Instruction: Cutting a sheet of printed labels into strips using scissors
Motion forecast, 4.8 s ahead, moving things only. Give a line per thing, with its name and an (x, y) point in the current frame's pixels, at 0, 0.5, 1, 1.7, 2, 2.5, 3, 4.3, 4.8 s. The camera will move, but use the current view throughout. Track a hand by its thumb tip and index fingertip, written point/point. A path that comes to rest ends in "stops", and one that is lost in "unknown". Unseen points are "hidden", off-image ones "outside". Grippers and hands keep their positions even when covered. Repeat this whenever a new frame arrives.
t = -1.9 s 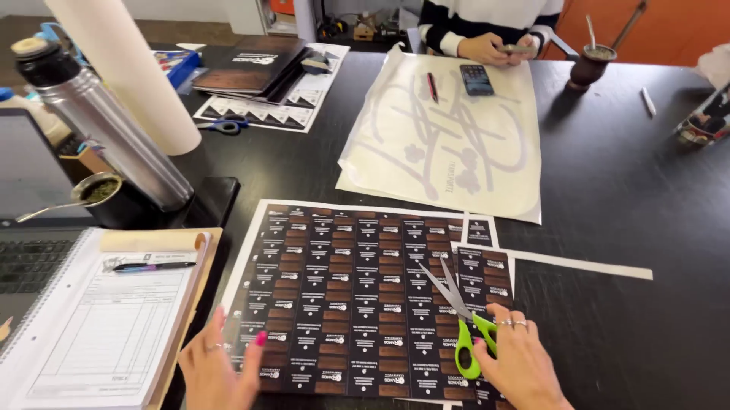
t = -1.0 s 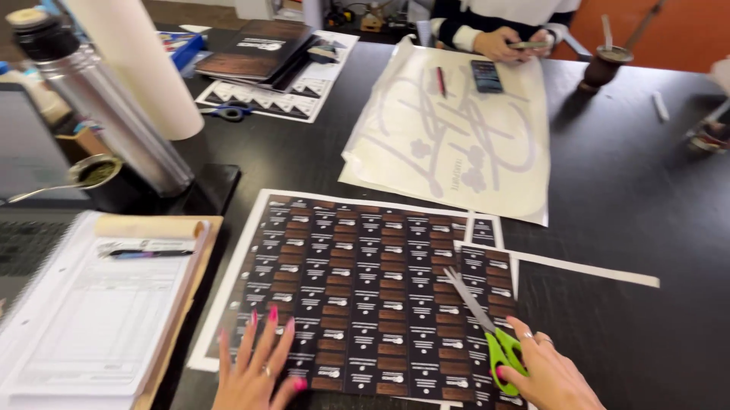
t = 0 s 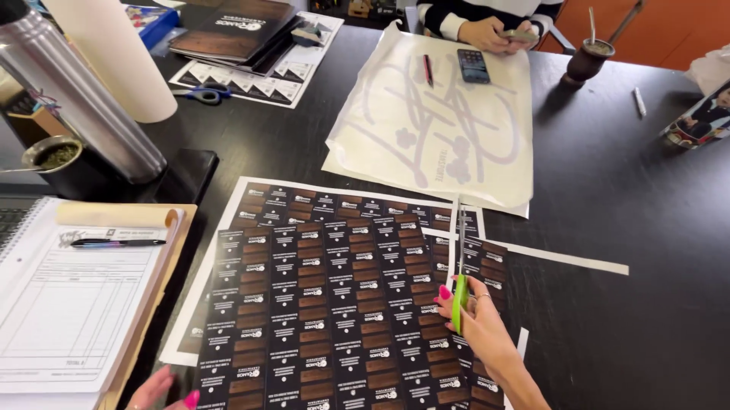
green-handled scissors: (461, 277) (467, 281) (492, 285) (457, 344) (450, 338) stops
black and brown printed label sheet: (331, 325) (327, 298) (245, 202) (365, 205) (368, 198) (370, 193) (370, 193) (366, 197) (367, 199)
left hand: (198, 397)/(173, 368) (339, 405)/(319, 368) (310, 315)/(313, 299) (402, 292)/(420, 310) (407, 301)/(421, 318) stops
right hand: (444, 301)/(457, 277) (453, 303)/(466, 279) (478, 300)/(466, 279) (440, 360)/(438, 336) (432, 359)/(430, 334) (433, 358)/(431, 334) (434, 355)/(431, 332) (433, 354)/(430, 340) (433, 355)/(430, 342)

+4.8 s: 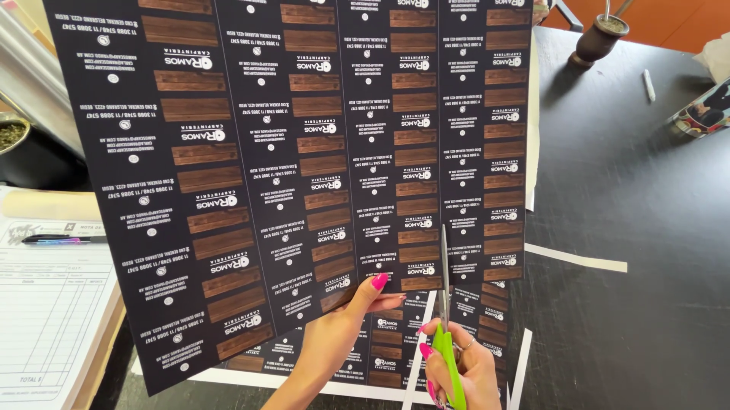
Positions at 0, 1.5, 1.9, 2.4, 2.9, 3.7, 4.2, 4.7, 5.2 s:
green-handled scissors: (444, 323) (445, 287) (444, 289) (445, 288) (444, 286) (457, 311) (502, 311) (489, 309) (469, 304)
black and brown printed label sheet: (328, 150) (336, 144) (337, 147) (336, 145) (336, 143) (352, 157) (324, 146) (372, 197) (379, 199)
left hand: (383, 276)/(402, 300) (371, 275)/(400, 299) (376, 274)/(401, 300) (375, 273)/(403, 300) (376, 273)/(399, 298) (381, 286)/(407, 316) (359, 304)/(377, 270) (393, 328)/(401, 349) (387, 327)/(399, 344)
right hand: (425, 351)/(421, 334) (416, 305)/(420, 294) (419, 306)/(417, 289) (420, 305)/(420, 289) (417, 301)/(416, 287) (429, 324)/(428, 305) (510, 359)/(476, 324) (479, 343)/(487, 305) (424, 326)/(437, 296)

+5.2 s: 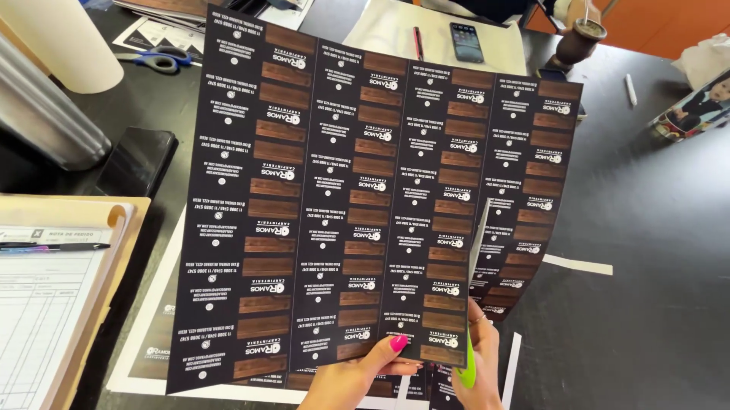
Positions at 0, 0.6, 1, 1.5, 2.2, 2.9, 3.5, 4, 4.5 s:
green-handled scissors: (470, 302) (464, 324) (464, 326) (465, 327) (465, 327) (467, 321) (464, 299) stops
left hand: (404, 335)/(412, 347) (402, 334)/(411, 346) (400, 335)/(404, 333) (400, 334)/(405, 334) (401, 336)/(406, 330) (401, 333)/(413, 351) (397, 326)/(406, 350) (398, 327)/(400, 330) (402, 326)/(411, 346)
right hand: (431, 325)/(439, 296) (435, 323)/(436, 303) (425, 330)/(431, 304) (428, 330)/(433, 303) (432, 333)/(434, 310) (429, 326)/(431, 303) (436, 279)/(437, 257) (434, 283)/(439, 254) (433, 286)/(437, 258)

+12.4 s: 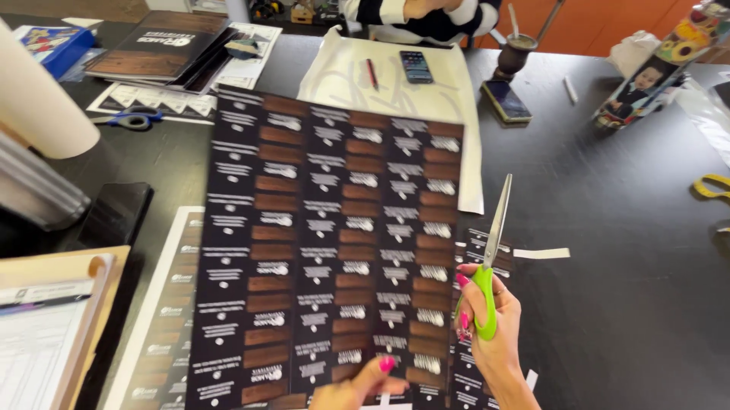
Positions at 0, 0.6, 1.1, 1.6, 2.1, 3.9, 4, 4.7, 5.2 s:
green-handled scissors: (486, 269) (464, 270) (481, 257) (495, 256) (494, 295) hidden outside outside outside
black and brown printed label sheet: (331, 251) (311, 223) (271, 212) (263, 218) (262, 217) (294, 212) (305, 221) (307, 235) (301, 236)
left hand: outside/(393, 353) (372, 334)/(383, 358) (343, 314)/(362, 314) (344, 314)/(361, 315) (343, 313)/(366, 327) (308, 351)/(336, 367) (307, 360)/(334, 375) (298, 380)/(318, 387) (303, 380)/(317, 385)
right hand: (463, 281)/(459, 271) (445, 316)/(450, 255) (456, 308)/(469, 241) (447, 307)/(478, 242) (542, 309)/(475, 274) unknown

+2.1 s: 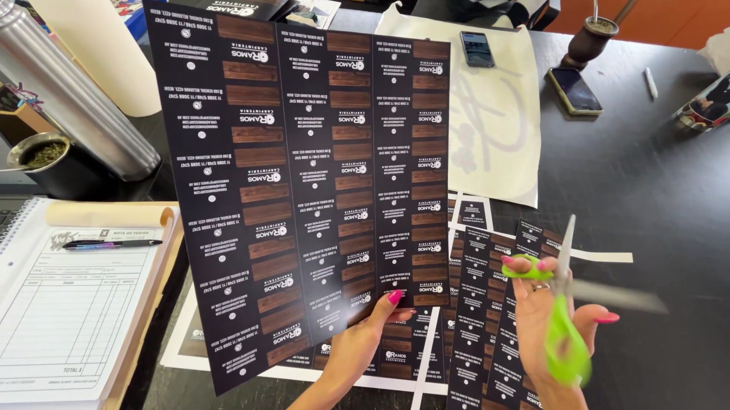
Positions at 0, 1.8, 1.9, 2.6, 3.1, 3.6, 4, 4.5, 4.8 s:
green-handled scissors: (561, 290) hidden (443, 406) (435, 405) stops
black and brown printed label sheet: (323, 188) (354, 186) (365, 196) (365, 210) (360, 211) (364, 211) stops
left hand: (395, 291)/(414, 308) (357, 322)/(381, 342) (358, 330)/(381, 348) (347, 347)/(364, 358) (353, 349)/(363, 355) (355, 352)/(359, 354) stops

